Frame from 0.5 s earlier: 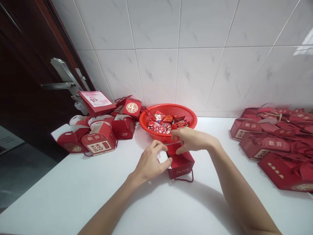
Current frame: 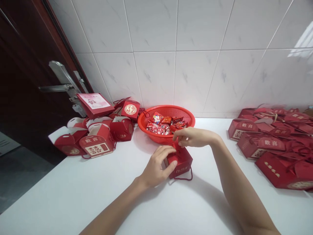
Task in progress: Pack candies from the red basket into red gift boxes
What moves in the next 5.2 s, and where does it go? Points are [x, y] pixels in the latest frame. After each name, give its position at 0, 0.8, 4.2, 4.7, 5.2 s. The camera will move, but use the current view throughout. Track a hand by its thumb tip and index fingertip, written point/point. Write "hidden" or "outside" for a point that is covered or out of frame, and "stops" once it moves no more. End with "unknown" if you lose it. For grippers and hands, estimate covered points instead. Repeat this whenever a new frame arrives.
red gift box with white interior and tan rope handle: [68, 142] [68, 142] [68, 142] [51, 135] [27, 126]

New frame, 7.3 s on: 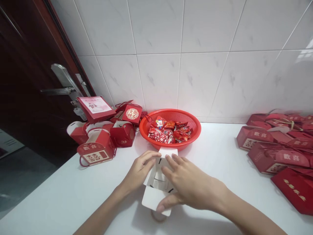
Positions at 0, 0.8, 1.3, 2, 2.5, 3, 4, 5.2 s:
red gift box with white interior and tan rope handle: [160, 183] [171, 178] [170, 176] stops
left hand: [154, 159]/[161, 155] [168, 185]/[164, 150] [162, 134]/[161, 130] [165, 145]/[166, 135] [169, 133]/[169, 126] [174, 118]/[170, 115] [169, 122]/[172, 116] [164, 117]/[167, 113]
right hand: [155, 218]/[164, 175] [170, 181]/[166, 159] [182, 134]/[181, 135] [179, 137]/[179, 140] [178, 131]/[177, 133] [169, 126]/[169, 120] [168, 130]/[167, 126] [171, 122]/[174, 123]

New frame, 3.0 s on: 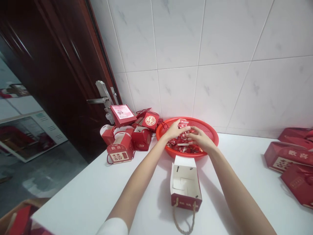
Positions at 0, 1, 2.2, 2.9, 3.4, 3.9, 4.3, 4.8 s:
bunch of red wrapped candies: [187, 135] [184, 135] [190, 131] [191, 131] [192, 130] stops
left hand: [190, 127]/[186, 123] [184, 130]/[188, 124] [180, 125]/[183, 121] [181, 124]/[181, 122] [182, 123]/[181, 124] [188, 130]/[186, 125] [189, 135]/[189, 129] [186, 130]/[189, 123]
right hand: [185, 134]/[185, 128] [184, 138]/[183, 134] [187, 130]/[190, 131] [188, 132]/[190, 131] [188, 132]/[190, 130] [189, 131]/[191, 129] stops

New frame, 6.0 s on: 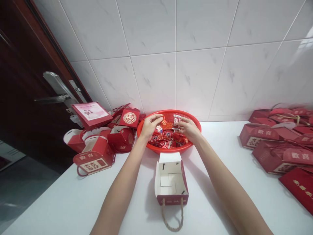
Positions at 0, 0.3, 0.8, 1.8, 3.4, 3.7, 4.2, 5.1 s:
bunch of red wrapped candies: [178, 122] [177, 123] [177, 125] [184, 123] [184, 122] [185, 123] [183, 121] [181, 122]
left hand: [165, 119]/[164, 117] [168, 122]/[165, 119] [166, 118]/[166, 119] [171, 119]/[170, 118] [173, 126]/[173, 125] [169, 127]/[174, 121] [172, 119]/[175, 111] [174, 113]/[174, 113]
right hand: [173, 124]/[177, 121] [173, 121]/[175, 121] [173, 125]/[176, 123] [183, 117]/[186, 117] [183, 118]/[184, 118] [184, 117]/[185, 117] [184, 117]/[185, 116] [180, 118]/[182, 117]

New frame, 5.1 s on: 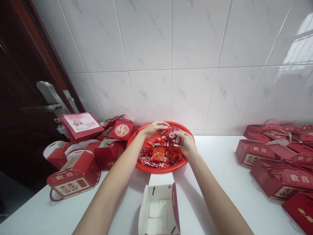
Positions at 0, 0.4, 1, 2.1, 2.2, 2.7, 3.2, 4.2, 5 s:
bunch of red wrapped candies: [176, 136] [177, 134] [183, 132] [184, 134] [184, 133] [183, 134] [182, 134] [182, 132] [180, 132]
left hand: [168, 128]/[169, 127] [167, 130]/[169, 124] [172, 130]/[173, 129] [167, 129]/[168, 127] [164, 133]/[166, 131] [157, 157]/[160, 155] [155, 165]/[159, 156] [168, 132]/[170, 125] [170, 125]/[171, 123]
right hand: [175, 133]/[177, 131] [176, 132]/[178, 131] [184, 130]/[185, 129] [185, 131]/[188, 131] [185, 131]/[187, 131] [184, 131]/[188, 131] [184, 132]/[187, 131] [185, 131]/[187, 131] [182, 130]/[184, 129]

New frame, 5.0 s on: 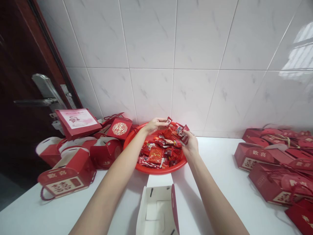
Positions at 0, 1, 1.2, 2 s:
left hand: [170, 125]/[171, 123] [159, 136]/[162, 136] [158, 144]/[159, 143] [156, 205]/[166, 190]
right hand: [182, 130]/[184, 129] [177, 130]/[179, 130] [175, 127]/[176, 128] [171, 136]/[175, 132]

